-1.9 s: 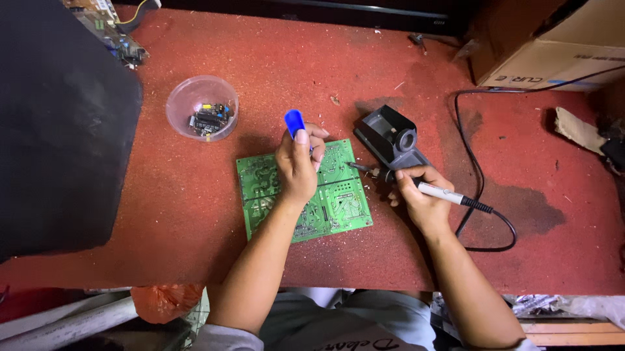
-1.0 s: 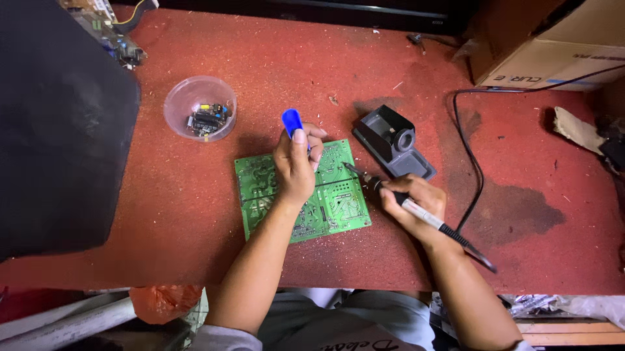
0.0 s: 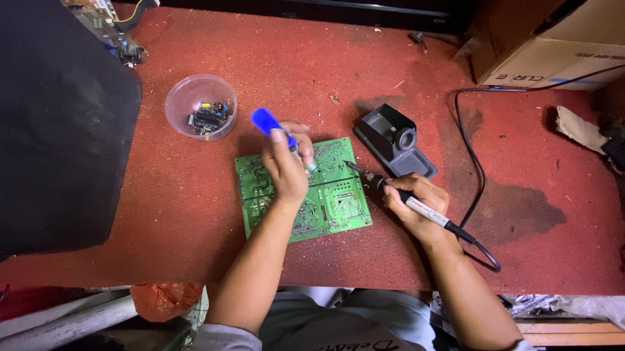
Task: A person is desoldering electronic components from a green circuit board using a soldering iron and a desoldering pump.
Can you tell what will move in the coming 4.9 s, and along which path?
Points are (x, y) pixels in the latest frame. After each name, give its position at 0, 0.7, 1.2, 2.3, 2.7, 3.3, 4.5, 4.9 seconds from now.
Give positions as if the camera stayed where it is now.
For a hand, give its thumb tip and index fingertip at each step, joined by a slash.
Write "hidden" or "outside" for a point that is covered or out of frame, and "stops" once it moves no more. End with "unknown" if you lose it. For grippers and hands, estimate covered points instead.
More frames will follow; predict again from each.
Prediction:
blue and silver desoldering pump: (283, 138) (307, 124) (300, 125) (302, 126) (304, 126) (304, 127) (309, 112) (316, 114)
white and black soldering iron: (405, 198) (406, 198) (411, 193) (405, 195) (381, 216) (382, 210) (384, 211) (400, 210)
left hand: (276, 132)/(306, 131) (296, 115)/(317, 111) (285, 118)/(308, 111) (288, 119)/(311, 112) (289, 119)/(313, 113) (290, 119)/(313, 113) (319, 112)/(317, 105) (351, 111)/(333, 106)
right hand: (386, 186)/(387, 185) (385, 188)/(388, 185) (390, 184)/(394, 182) (389, 184)/(391, 184) (365, 203)/(367, 199) (366, 198)/(368, 195) (367, 197)/(370, 194) (380, 192)/(384, 192)

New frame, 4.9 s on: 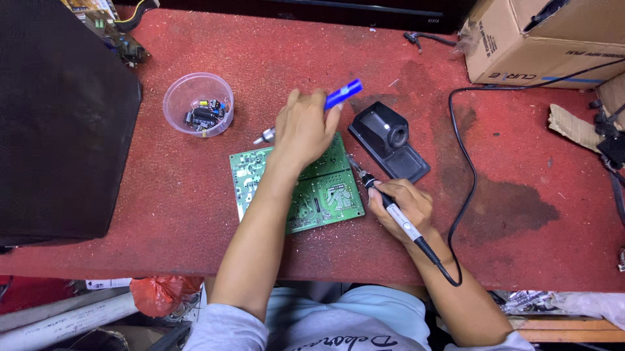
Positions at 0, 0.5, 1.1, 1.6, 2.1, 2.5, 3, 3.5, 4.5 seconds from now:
blue and silver desoldering pump: (309, 111) (312, 139) (309, 143) (308, 143) (308, 143) (309, 142) (308, 143) (309, 143) (301, 127)
white and black soldering iron: (389, 204) (395, 218) (388, 216) (386, 216) (387, 215) (401, 205) (416, 188) (414, 189) (414, 195)
left hand: (342, 108)/(325, 104) (333, 139)/(322, 134) (329, 140)/(320, 138) (329, 142)/(319, 140) (329, 142)/(319, 140) (329, 142)/(320, 140) (327, 141)/(320, 139) (328, 142)/(320, 140) (290, 112)/(308, 110)
right hand: (370, 186)/(373, 186) (378, 202)/(380, 202) (369, 203)/(372, 200) (368, 203)/(371, 201) (370, 201)/(372, 201) (387, 191)/(384, 196) (403, 169)/(397, 177) (401, 172)/(397, 178) (402, 179)/(400, 184)

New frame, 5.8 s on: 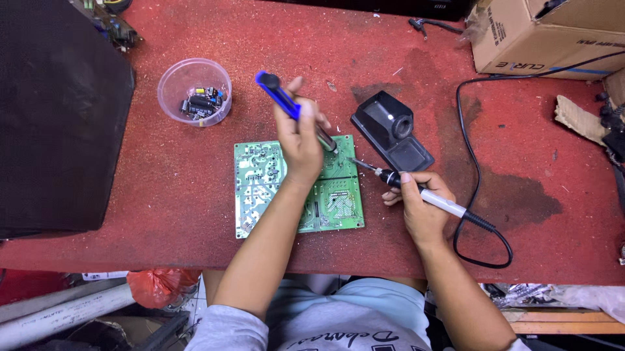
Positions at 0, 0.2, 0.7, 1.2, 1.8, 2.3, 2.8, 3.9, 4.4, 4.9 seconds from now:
blue and silver desoldering pump: (299, 113) (287, 110) (285, 112) (289, 112) (290, 111) (296, 111) (298, 110) (295, 112) stops
white and black soldering iron: (418, 191) (414, 191) (414, 194) (404, 201) (399, 207) (396, 204) (404, 197) (406, 194) (414, 185) (415, 182)
left hand: (306, 105)/(301, 83) (283, 101)/(283, 77) (285, 103)/(282, 80) (290, 105)/(287, 81) (291, 104)/(289, 81) (298, 104)/(295, 82) (302, 105)/(299, 82) (292, 104)/(296, 80) stops
right hand: (404, 174)/(402, 177) (398, 175)/(398, 178) (400, 177)/(399, 179) (388, 184)/(392, 187) (383, 189)/(387, 194) (384, 186)/(385, 192) (385, 181)/(388, 186) (388, 182)/(387, 182) (401, 167)/(399, 171) (404, 165)/(402, 170)

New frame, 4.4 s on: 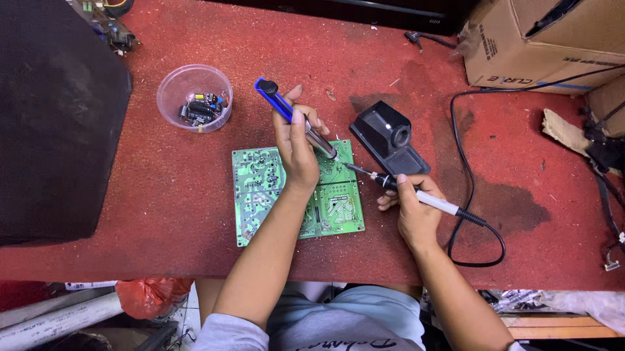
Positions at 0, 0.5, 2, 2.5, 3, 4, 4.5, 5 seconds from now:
blue and silver desoldering pump: (298, 119) (299, 119) (297, 119) (285, 133) (300, 142) (285, 125) (288, 126) (292, 125)
left hand: (297, 113)/(298, 90) (297, 113)/(299, 90) (295, 113)/(297, 91) (236, 118)/(289, 130) (266, 108)/(310, 107) (264, 115)/(271, 92) (272, 117)/(276, 93) (278, 115)/(281, 92)

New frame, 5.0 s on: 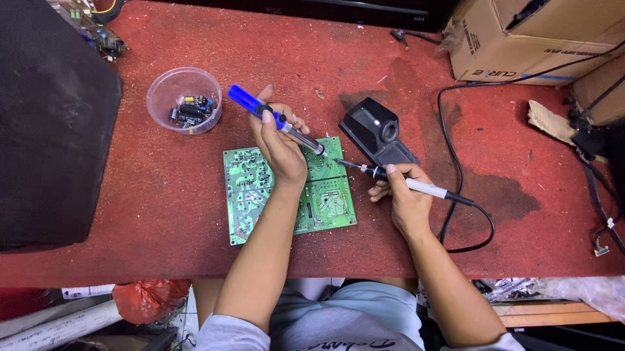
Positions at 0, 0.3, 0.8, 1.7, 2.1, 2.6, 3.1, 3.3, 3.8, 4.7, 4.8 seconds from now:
blue and silver desoldering pump: (279, 122) (282, 121) (300, 122) (334, 120) (312, 119) (292, 118) (289, 120) (289, 120) (290, 119) (210, 121) (209, 123)
white and black soldering iron: (403, 181) (403, 181) (417, 182) (429, 183) (412, 183) (404, 183) (405, 183) (404, 183) (404, 183) (365, 208) (374, 203)
left hand: (264, 112)/(267, 91) (269, 112)/(271, 91) (298, 118)/(301, 95) (346, 120)/(340, 95) (325, 112)/(317, 93) (302, 111)/(286, 87) (300, 113)/(284, 89) (300, 113)/(284, 89) (301, 112)/(285, 89) (191, 101)/(199, 89) (186, 104)/(198, 92)
right hand: (389, 167)/(387, 169) (390, 167)/(386, 169) (406, 164)/(401, 167) (419, 165)/(415, 165) (399, 168)/(396, 170) (390, 169)/(387, 170) (391, 168)/(388, 170) (390, 168)/(387, 170) (389, 169)/(387, 170) (341, 214)/(347, 189) (353, 201)/(357, 180)

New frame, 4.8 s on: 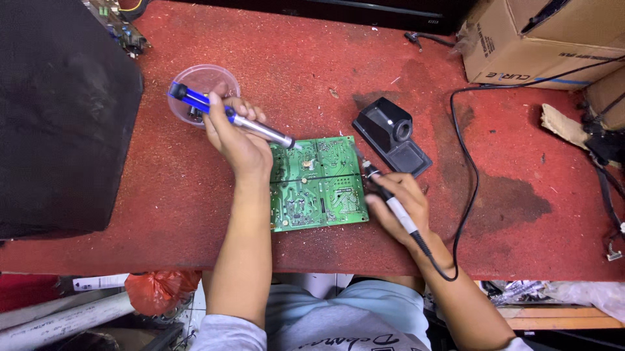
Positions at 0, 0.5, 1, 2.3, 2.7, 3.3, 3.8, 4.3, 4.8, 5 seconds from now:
green circuit board: (304, 182) (302, 184) (296, 170) (337, 167) (334, 174) (323, 180) (334, 210) (337, 212) (319, 164) (318, 168)
blue and silver desoldering pump: (232, 117) (337, 197) (308, 209) (247, 192) (244, 206) (232, 212) (256, 269) (264, 276) (257, 223) (260, 228)
white and black soldering iron: (390, 199) (408, 192) (417, 183) (441, 169) (432, 178) (420, 181) (438, 230) (441, 238) (409, 171) (407, 179)
left hand: (212, 97)/(223, 87) (367, 228)/(361, 193) (326, 200)/(334, 202) (276, 165)/(275, 166) (277, 180)/(275, 179) (263, 186)/(264, 183) (284, 253)/(290, 244) (290, 263)/(297, 250) (282, 200)/(287, 196) (284, 208)/(289, 204)
right hand: (368, 197)/(373, 176) (392, 187)/(399, 170) (399, 174)/(404, 165) (382, 181)/(446, 149) (379, 185)/(420, 163) (374, 186)/(404, 170) (385, 232)/(432, 224) (391, 237)/(436, 233) (361, 185)/(398, 158) (365, 186)/(394, 168)

